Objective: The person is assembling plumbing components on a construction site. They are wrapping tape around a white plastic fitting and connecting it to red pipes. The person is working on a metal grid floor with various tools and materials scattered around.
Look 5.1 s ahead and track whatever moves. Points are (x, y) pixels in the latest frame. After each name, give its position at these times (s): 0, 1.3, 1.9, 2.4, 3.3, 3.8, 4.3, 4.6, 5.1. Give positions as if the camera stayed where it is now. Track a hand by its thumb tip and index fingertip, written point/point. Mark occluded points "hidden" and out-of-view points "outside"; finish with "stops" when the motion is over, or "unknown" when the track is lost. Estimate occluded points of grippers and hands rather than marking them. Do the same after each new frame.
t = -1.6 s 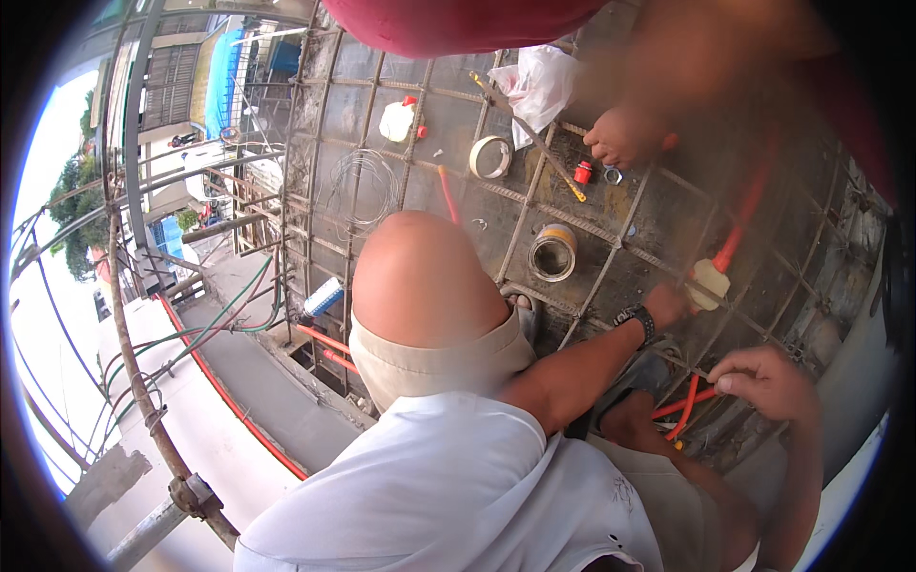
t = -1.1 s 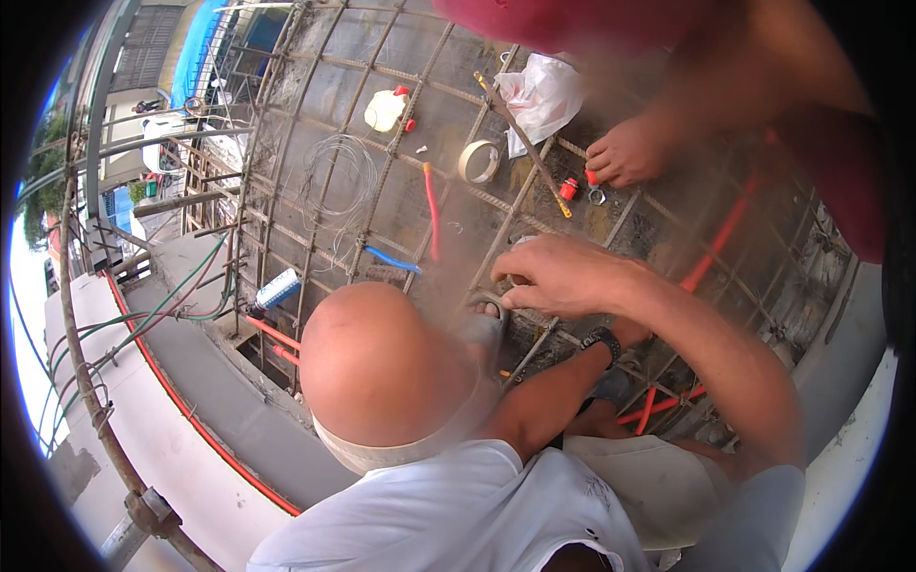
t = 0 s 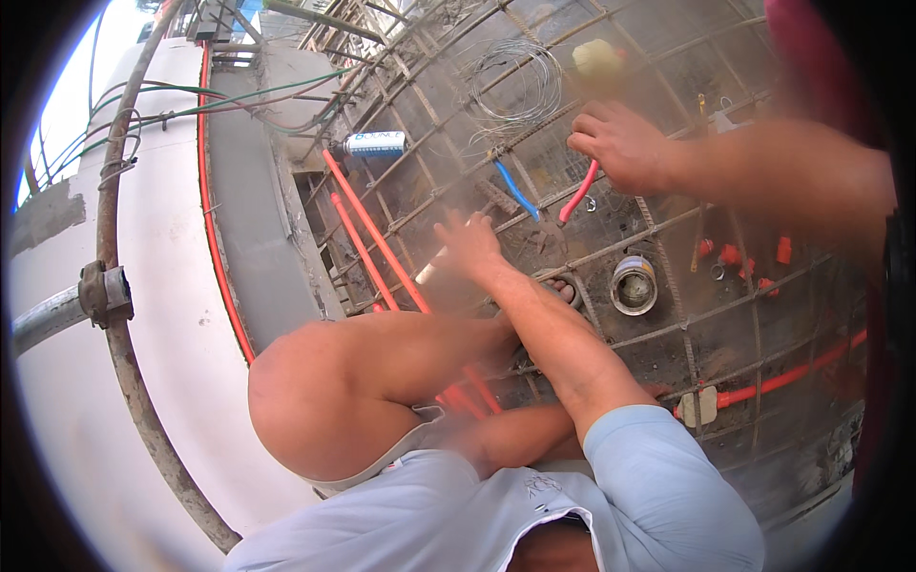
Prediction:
hammer with white pipe handle: (441, 259) (739, 502) (640, 511) outside (600, 493) (632, 468) (625, 463) (628, 425) (647, 444)
left hand: (683, 425)/(682, 405) (686, 377)/(669, 379) (696, 375)/(676, 378) (696, 373)/(680, 377) (693, 371)/(678, 376) (696, 366)/(679, 374) (696, 361)/(677, 370) (696, 360)/(677, 368) (698, 359)/(684, 363)
right hand: (442, 258)/(441, 229) (703, 500)/(724, 480) (612, 513)/(624, 505) outside (604, 471)/(603, 460) (636, 441)/(632, 433) (627, 441)/(627, 428) (630, 397)/(630, 399) (646, 420)/(642, 413)

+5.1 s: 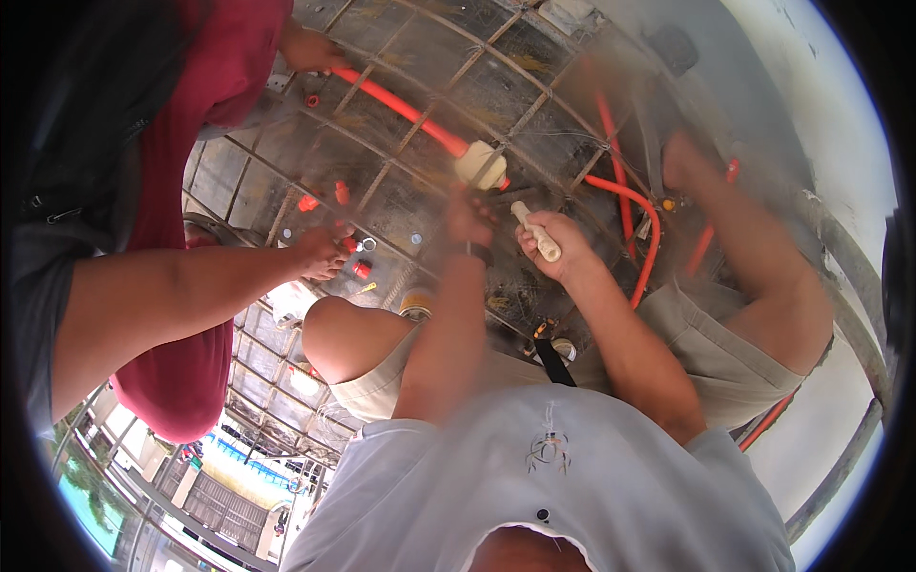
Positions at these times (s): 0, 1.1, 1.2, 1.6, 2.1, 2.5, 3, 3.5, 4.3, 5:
hammer with white pipe handle: (531, 225) (533, 218) (543, 231) (510, 218) (507, 214) (534, 231) (530, 235) (516, 216) (552, 260) (512, 334)
left hand: (454, 181)/(469, 190) (466, 185)/(470, 190) (467, 184)/(471, 188) (467, 182)/(475, 186) (469, 178)/(475, 186) (469, 181)/(475, 188) (469, 180)/(473, 194) (469, 180)/(476, 189) (477, 195)/(476, 203) (488, 262)/(467, 243)
right hand: (525, 215)/(525, 219) (525, 220)/(528, 221) (531, 229)/(533, 229) (501, 217)/(505, 216) (493, 207)/(499, 205) (516, 210)/(517, 210) (521, 229)/(522, 228) (510, 218)/(514, 218) (545, 268)/(543, 264) (544, 367)/(517, 333)

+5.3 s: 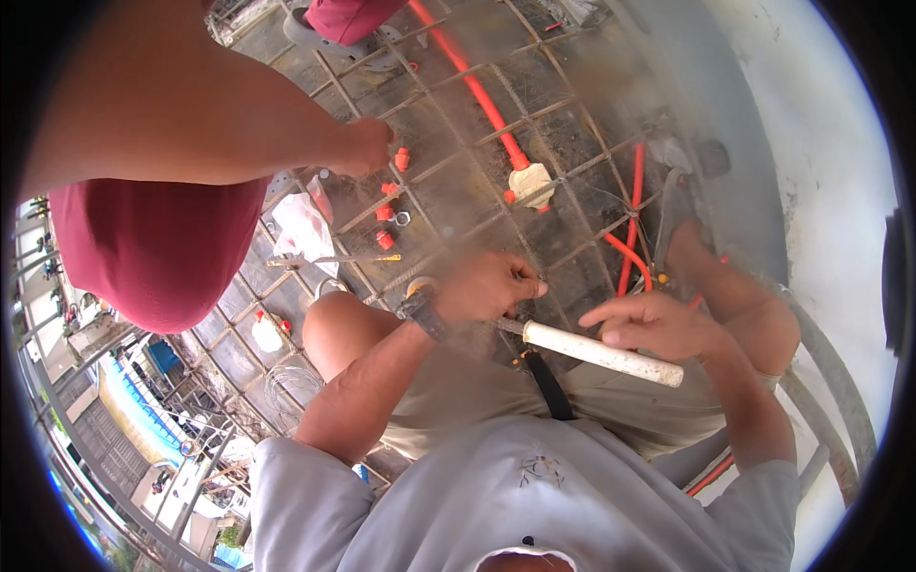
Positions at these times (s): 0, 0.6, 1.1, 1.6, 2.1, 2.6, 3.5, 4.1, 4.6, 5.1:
hammer with white pipe handle: (570, 345) (537, 366) (522, 214) (495, 256) (492, 297) (493, 286) (511, 293) stops
left hand: (541, 289)/(527, 290) (527, 302)/(524, 295) (462, 181)/(455, 182) (442, 205)/(431, 210) (466, 258)/(455, 258) (464, 264)/(460, 259) (511, 217)/(504, 196) (527, 213)/(502, 204) stops
right hand: (604, 329)/(585, 312) (760, 236)/(759, 217) (726, 348)/(729, 337) (675, 302)/(674, 290) (619, 201)/(615, 191) (573, 174)/(568, 167) (593, 191)/(588, 185) (539, 206)/(524, 226) stops

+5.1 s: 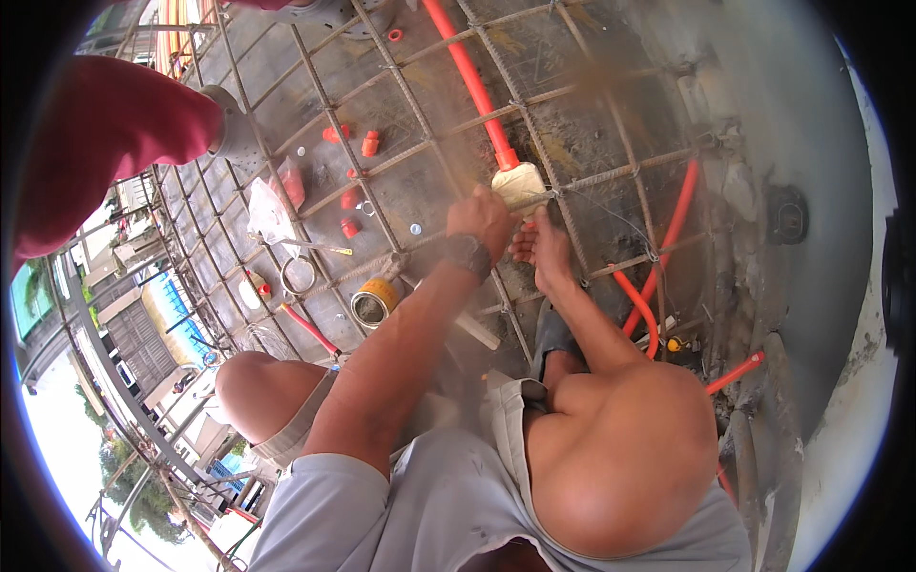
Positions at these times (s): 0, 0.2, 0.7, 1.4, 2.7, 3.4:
left hand: (515, 218)/(490, 212) (515, 219)/(492, 211) (513, 220)/(493, 213) (516, 217)/(493, 198) (444, 42)/(460, 50) (447, 39)/(458, 51)
right hand: (540, 207)/(523, 228) (541, 206)/(523, 227) (544, 206)/(523, 229) (533, 234)/(527, 238) (581, 187)/(582, 178) (581, 185)/(582, 177)

